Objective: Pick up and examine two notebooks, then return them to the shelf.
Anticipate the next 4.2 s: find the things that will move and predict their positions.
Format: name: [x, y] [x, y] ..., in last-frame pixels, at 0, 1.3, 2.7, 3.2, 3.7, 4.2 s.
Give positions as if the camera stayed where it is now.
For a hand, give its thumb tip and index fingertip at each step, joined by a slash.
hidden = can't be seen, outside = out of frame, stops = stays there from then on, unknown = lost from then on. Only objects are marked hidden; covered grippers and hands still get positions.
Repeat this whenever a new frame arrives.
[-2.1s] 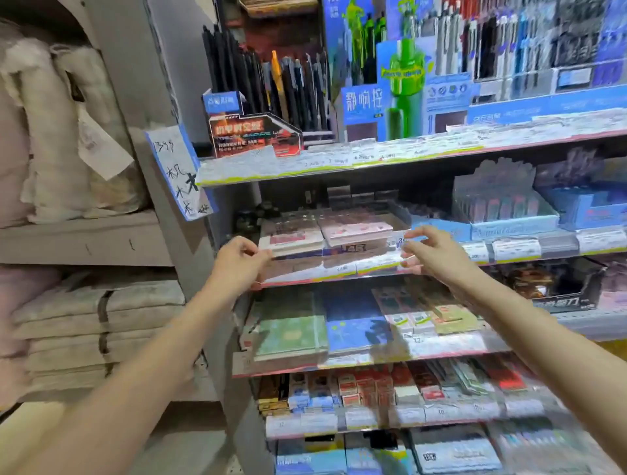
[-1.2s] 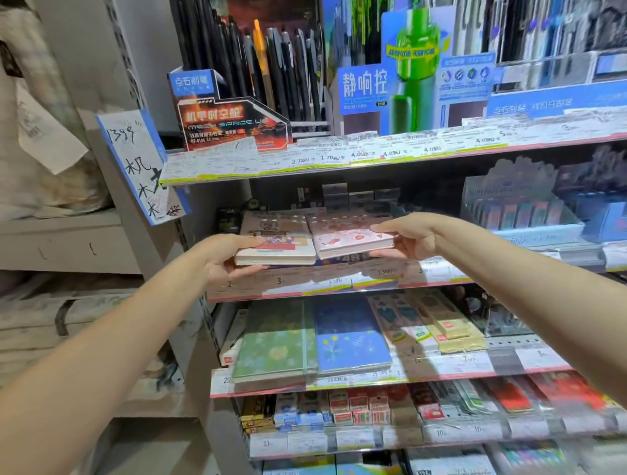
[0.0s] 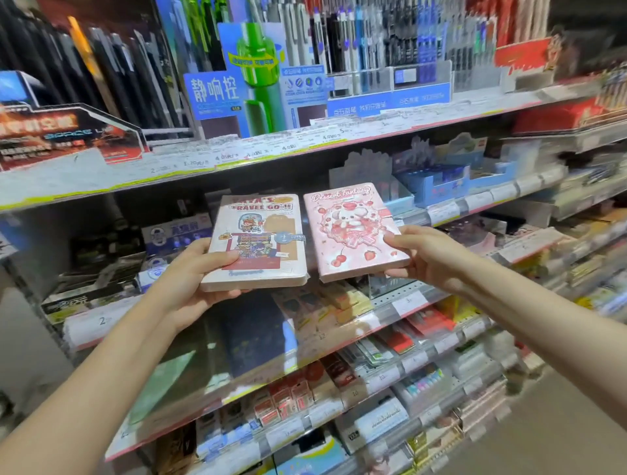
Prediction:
white cartoon travel notebook: [257, 240] outside outside outside outside outside
pink bunny notebook: [355, 230] outside outside outside outside outside
left hand: [243, 252]/[238, 243] outside/[610, 175] outside outside outside outside
right hand: [380, 238]/[380, 239] outside outside outside outside outside

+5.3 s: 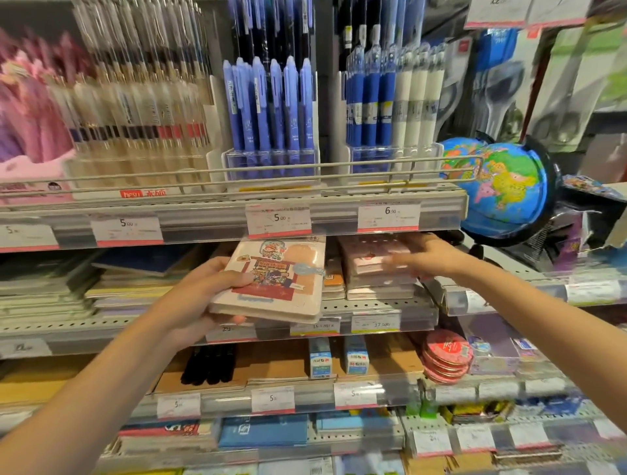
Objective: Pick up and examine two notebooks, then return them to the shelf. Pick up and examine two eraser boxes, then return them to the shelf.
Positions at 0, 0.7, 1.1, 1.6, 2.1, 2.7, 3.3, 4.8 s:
white cartoon travel notebook: [274, 277] [362, 256] [378, 245] [378, 243] [378, 243] [389, 241] [389, 241] hidden
pink bunny notebook: [376, 253] [389, 256] [389, 256] [389, 256] [389, 256] [389, 256] [389, 256] hidden
orange and white box with blue bear: hidden [231, 267] [231, 267] [231, 267] [231, 267] [231, 267] [212, 270] outside
orange and white box with blue bear: [333, 270] [333, 270] [333, 270] [333, 270] [333, 270] [333, 270] [307, 266] [178, 285]
left hand: [256, 273]/[256, 265] [351, 251]/[338, 251] [367, 232]/[339, 231] [383, 254]/[350, 249] [373, 254]/[349, 246] [256, 258]/[254, 250] [225, 263]/[205, 278] [26, 378]/[32, 366]
right hand: [385, 258]/[389, 245] [393, 275]/[397, 237] [395, 267]/[400, 236] [395, 266]/[394, 236] [396, 263]/[400, 244] [331, 266]/[327, 254] [298, 267]/[317, 270] [158, 310]/[148, 311]

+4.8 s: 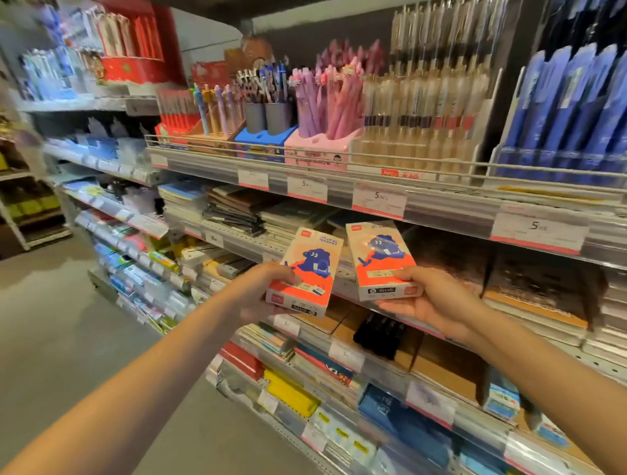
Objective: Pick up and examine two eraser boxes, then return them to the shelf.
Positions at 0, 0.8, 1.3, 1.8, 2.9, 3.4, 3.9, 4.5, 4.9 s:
orange and white box with blue bear: [308, 269] [40, 232] [24, 207] outside outside [9, 157] [16, 156] [25, 160] [17, 156]
orange and white box with blue bear: [382, 259] [129, 220] [81, 199] [49, 186] [29, 166] [40, 165] [45, 168] [45, 171] [36, 166]
left hand: [301, 283]/[304, 277] [50, 247]/[65, 244] [27, 218]/[25, 216] [0, 197]/[2, 195] [1, 174]/[6, 173] [25, 173]/[30, 171] [37, 173]/[47, 174] [43, 175]/[58, 181] [36, 172]/[47, 174]
right hand: [388, 273]/[377, 270] [151, 233]/[143, 233] [94, 209]/[88, 210] [58, 193]/[53, 195] [36, 173]/[39, 177] [48, 173]/[54, 177] [53, 177]/[61, 182] [54, 180]/[58, 183] [65, 185]/[76, 177]

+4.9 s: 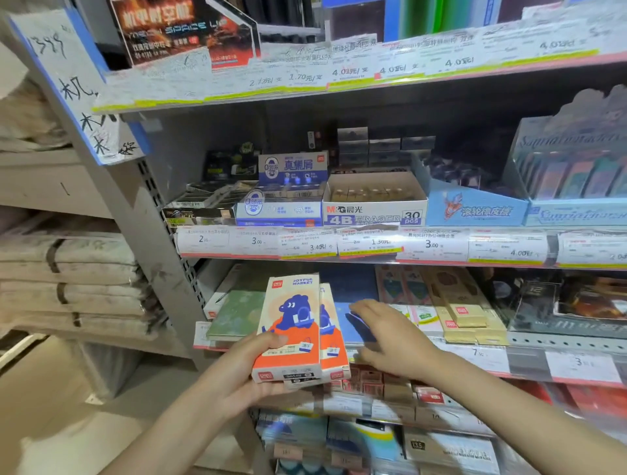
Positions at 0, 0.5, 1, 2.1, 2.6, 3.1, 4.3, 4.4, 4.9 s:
orange and white box with blue bear: [290, 327] [280, 336] [299, 322] [343, 295] [337, 288] [345, 291] [305, 288] [304, 288] [310, 288]
orange and white box with blue bear: [331, 333] [322, 344] [339, 334] [361, 314] [346, 314] [345, 319] [305, 318] stops
green floral notebook: [240, 309] [240, 309] [240, 309] [240, 309] [240, 309] [240, 309] [243, 286] [243, 286] [250, 298]
blue patterned notebook: [351, 299] [348, 294] [387, 286] [425, 291] stops
left hand: [300, 354]/[297, 335] [283, 359]/[287, 342] [298, 337]/[302, 331] [345, 295]/[344, 299] [337, 285]/[327, 286] [334, 289]/[327, 281] [242, 321]/[235, 312] [245, 323]/[237, 313] [263, 341]/[253, 313]
right hand: [358, 344]/[350, 305] [349, 343]/[336, 321] [420, 320]/[396, 305] [364, 303]/[362, 305] [356, 299]/[356, 304] [343, 297]/[349, 297] [303, 294]/[311, 297] [300, 294]/[309, 296] [340, 291]/[341, 276]

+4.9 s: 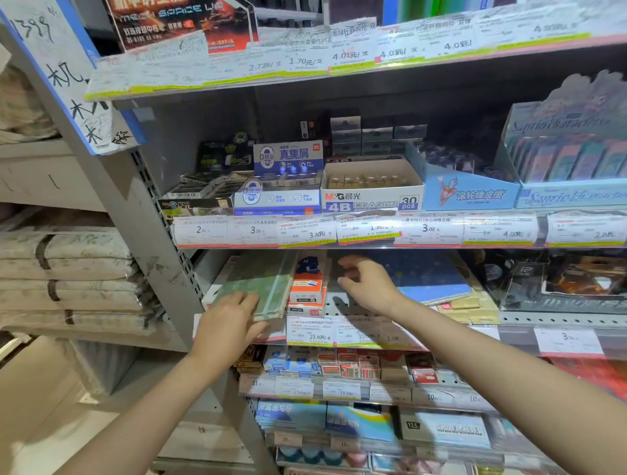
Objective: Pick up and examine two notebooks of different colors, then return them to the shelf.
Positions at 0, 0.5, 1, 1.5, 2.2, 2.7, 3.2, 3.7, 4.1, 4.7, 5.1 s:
green floral notebook: [255, 284] [255, 289] [253, 288] [251, 286] [271, 328] [430, 437] outside outside outside hidden hidden
blue patterned notebook: [423, 275] [412, 277] [413, 279] [411, 277] [427, 300] [607, 403] outside hidden hidden hidden hidden
left hand: [264, 330]/[253, 303] [232, 296]/[205, 319] [238, 304]/[213, 317] [227, 295]/[232, 301] [234, 343]/[244, 322] [339, 430]/[367, 399] outside outside outside outside unknown
right hand: [339, 278]/[338, 264] [427, 285]/[451, 295] [425, 293]/[448, 282] [442, 275]/[436, 274] [467, 323]/[462, 306] outside outside unknown

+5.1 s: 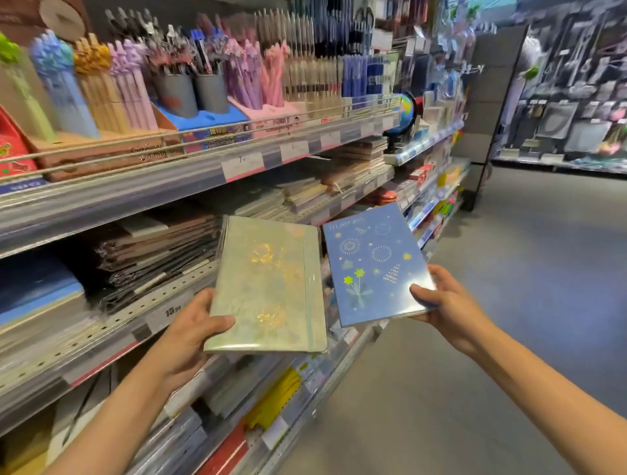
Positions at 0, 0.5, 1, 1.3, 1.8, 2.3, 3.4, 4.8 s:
green floral notebook: [268, 285] [296, 227] [316, 214] [322, 205] [318, 200] [306, 191] [269, 185] [269, 185]
blue patterned notebook: [378, 263] [352, 192] [321, 175] [304, 172] [292, 175] [330, 154] stops
left hand: [246, 323]/[242, 293] [272, 266]/[270, 243] [305, 247]/[292, 227] [320, 234]/[296, 224] [315, 228]/[290, 219] [299, 208]/[277, 206] [262, 197]/[228, 196] [289, 211]/[276, 206]
right hand: [409, 287]/[408, 269] [374, 203]/[370, 196] [334, 178]/[325, 176] [315, 169]/[307, 166] [299, 171]/[302, 170] [314, 195]/[297, 187] [282, 190]/[271, 186] [313, 190]/[306, 184]

